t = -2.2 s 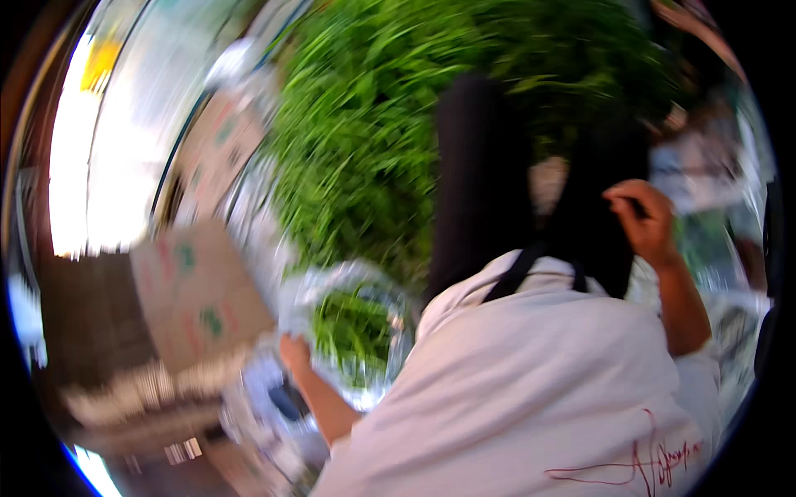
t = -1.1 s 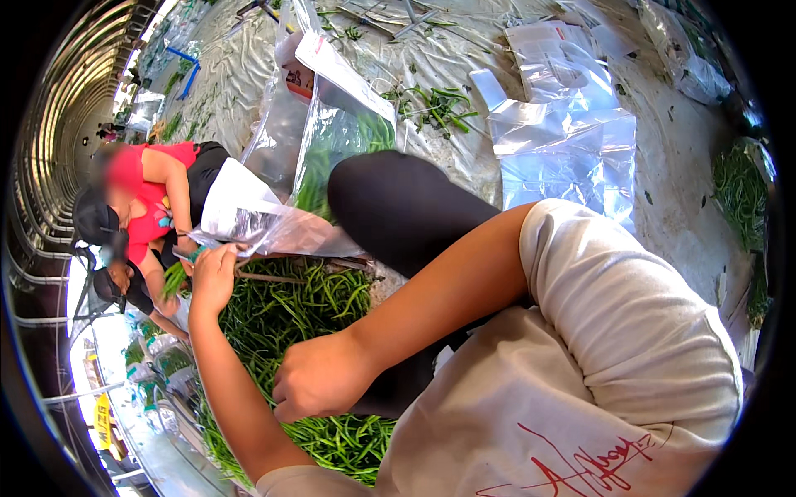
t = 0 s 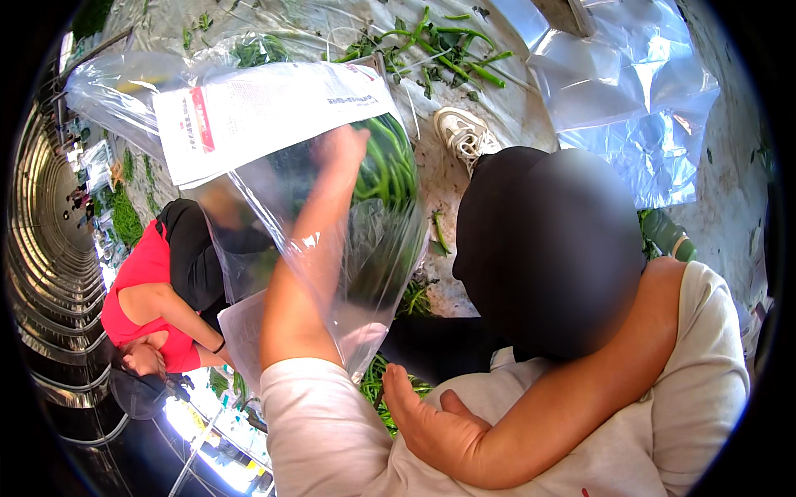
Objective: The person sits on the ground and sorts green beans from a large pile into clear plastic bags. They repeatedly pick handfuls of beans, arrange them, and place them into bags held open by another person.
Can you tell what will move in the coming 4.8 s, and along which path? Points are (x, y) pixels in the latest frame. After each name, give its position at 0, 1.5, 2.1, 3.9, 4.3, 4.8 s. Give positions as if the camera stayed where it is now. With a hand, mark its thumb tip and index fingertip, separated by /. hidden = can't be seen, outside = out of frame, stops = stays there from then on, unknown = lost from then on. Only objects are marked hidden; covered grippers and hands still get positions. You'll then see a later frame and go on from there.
left hand: (364, 127)/(341, 107) (263, 149)/(251, 139) (319, 158)/(300, 150) (383, 113)/(361, 90) (387, 126)/(359, 96) (409, 167)/(370, 120)

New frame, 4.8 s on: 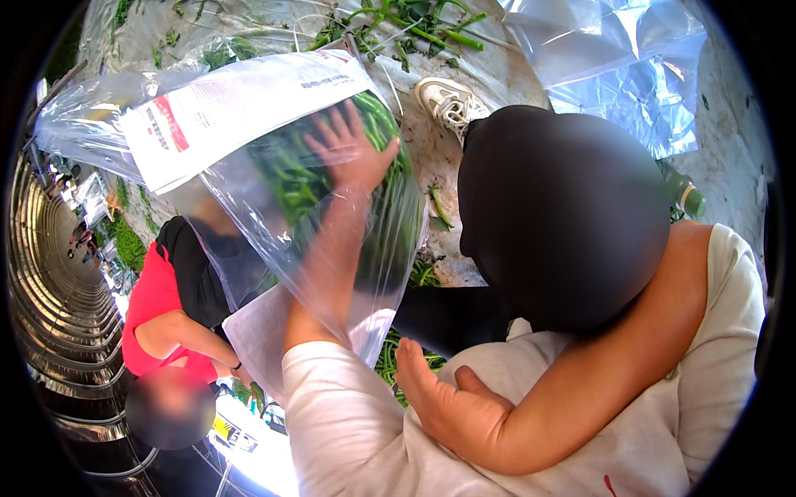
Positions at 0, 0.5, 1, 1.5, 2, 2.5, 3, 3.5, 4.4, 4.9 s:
large clear plastic bag lined with newspaper: (296, 189) (295, 185) (289, 196) (292, 201) (339, 318) stops
left hand: (396, 144)/(347, 103) (388, 141)/(346, 99) (394, 158)/(382, 119) (401, 174)/(396, 140) (273, 299)/(247, 277) (410, 372)/(418, 368) (422, 364)/(424, 358) (445, 405)/(460, 402) (408, 408)/(414, 403) (417, 405)/(421, 400)

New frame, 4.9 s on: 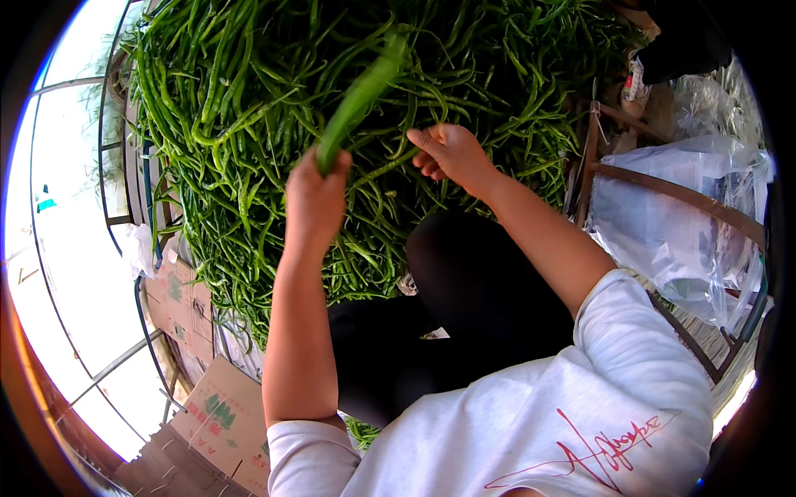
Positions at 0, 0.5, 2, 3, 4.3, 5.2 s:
bunch of long straight green beans: (348, 118) (379, 148) (392, 110) (309, 130) (365, 95) (391, 128)
left hand: (348, 159)/(347, 161) (372, 175)/(350, 167) (392, 161)/(387, 147) (343, 143)/(345, 122) (393, 152)/(374, 113) (414, 148)/(407, 125)
right hand: (420, 129)/(418, 150) (419, 110)/(411, 129) (430, 146)/(406, 121) (405, 215)/(358, 209) (481, 63)/(458, 77) (440, 79)/(417, 74)

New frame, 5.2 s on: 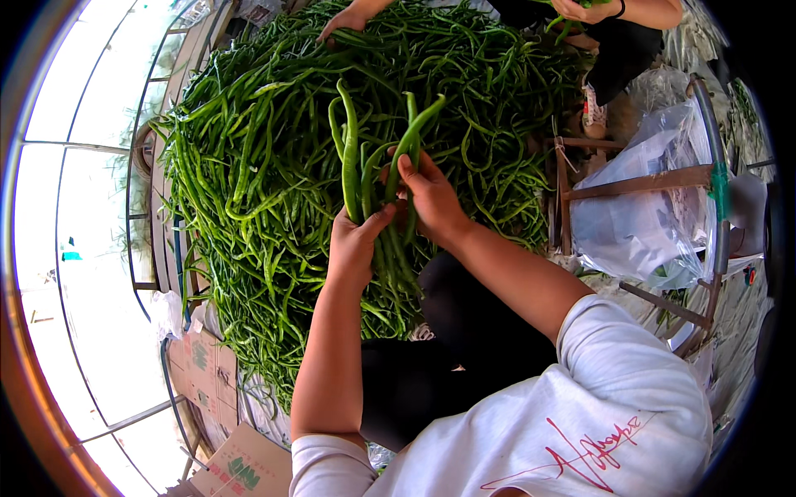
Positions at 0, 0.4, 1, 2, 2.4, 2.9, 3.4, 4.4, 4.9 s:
bunch of long straight green beans: (373, 199) (371, 187) (333, 194) (317, 213) (316, 219) (317, 214) (323, 211) (310, 210) (257, 363)
handful of curved green beans: hidden hidden hidden (504, 152) (487, 170) (528, 168) (517, 177) (456, 149) (342, 274)
left hand: (391, 212)/(385, 195) (395, 216)/(377, 191) (360, 215)/(344, 198) (338, 222)/(327, 214) (338, 224)/(329, 217) (341, 224)/(330, 215) (345, 221)/(336, 212) (340, 214)/(325, 207) (313, 346)/(281, 318)
right hand: (400, 158)/(386, 157) (393, 186)/(370, 174) (405, 199)/(397, 190) (496, 159)/(501, 157) (476, 184)/(487, 179) (522, 152)/(524, 158) (503, 183)/(521, 181) (453, 142)/(443, 138) (323, 301)/(320, 301)

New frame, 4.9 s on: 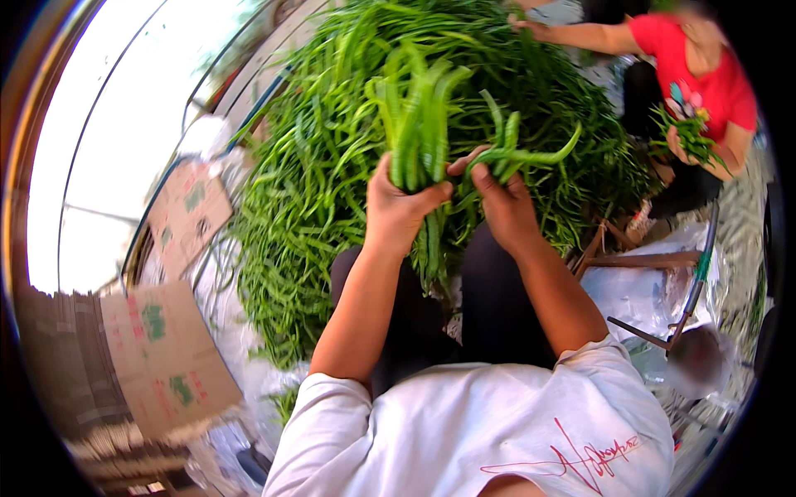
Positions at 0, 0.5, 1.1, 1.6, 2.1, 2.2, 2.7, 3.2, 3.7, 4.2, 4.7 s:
large clear plastic bag lined with newspaper: (659, 304) (659, 304) (659, 304) (659, 304) (659, 304) (659, 304) (660, 320) (659, 322) (648, 317) (652, 327) (650, 327)
bunch of long straight green beans: (419, 155) outside (238, 416) (645, 406) (721, 346) (700, 358) (654, 315) stops
handful of curved green beans: (504, 155) (316, 393) hidden hidden hidden hidden hidden hidden hidden hidden hidden
left hand: (440, 187)/(423, 157) (210, 486)/(210, 486) (268, 407)/(248, 395) (555, 392)/(609, 364) (690, 365)/(709, 349) (682, 358)/(695, 340) (654, 339)/(656, 336) (651, 342)/(653, 339) (655, 333)/(660, 333) (660, 346)/(660, 340) (649, 324)/(649, 314)
right hand: (479, 162)/(468, 164) (299, 393)/(305, 399) (323, 429)/(299, 415) (584, 384)/(601, 379) (722, 356)/(726, 342) (700, 356)/(702, 338) (638, 323)/(642, 308) (588, 348)/(596, 315) (613, 332)/(618, 324) (612, 350)/(614, 344) (697, 332)/(699, 322)

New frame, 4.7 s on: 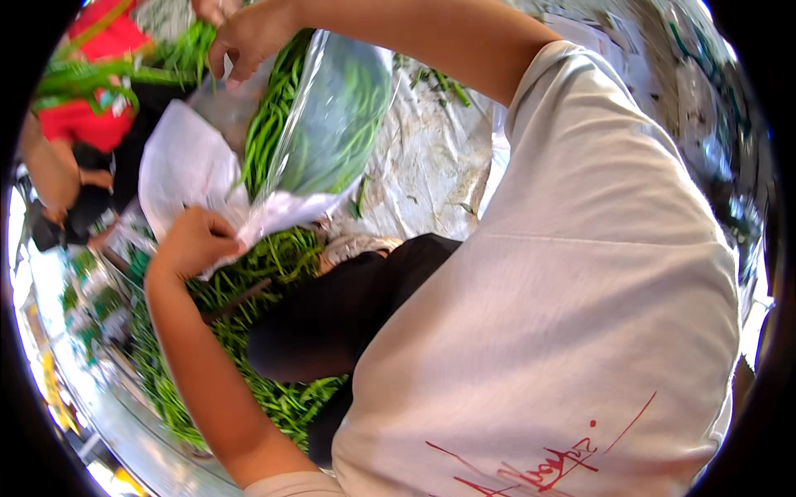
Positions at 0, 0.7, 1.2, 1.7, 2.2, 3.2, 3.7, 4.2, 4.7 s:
large clear plastic bag lined with newspaper: (284, 143) (209, 236) stops
small bunch of long green beans: hidden hidden hidden (288, 419) (303, 407) (280, 416) (270, 419) (254, 396) (249, 380)
left hand: (235, 252)/(229, 250) (221, 410)/(202, 400) (337, 429)/(338, 425) (310, 422)/(315, 423) (313, 404)/(317, 402) (281, 415)/(280, 404) (275, 421)/(274, 410) (269, 392)/(261, 391) (284, 431)/(280, 432)
right hand: (232, 98)/(231, 88) (268, 248)/(281, 230) (303, 404)/(300, 398) (268, 394)/(270, 388) (284, 390)/(287, 386) (250, 399)/(259, 404) (259, 411)/(251, 418) (270, 405)/(272, 400) (250, 389)/(252, 387)

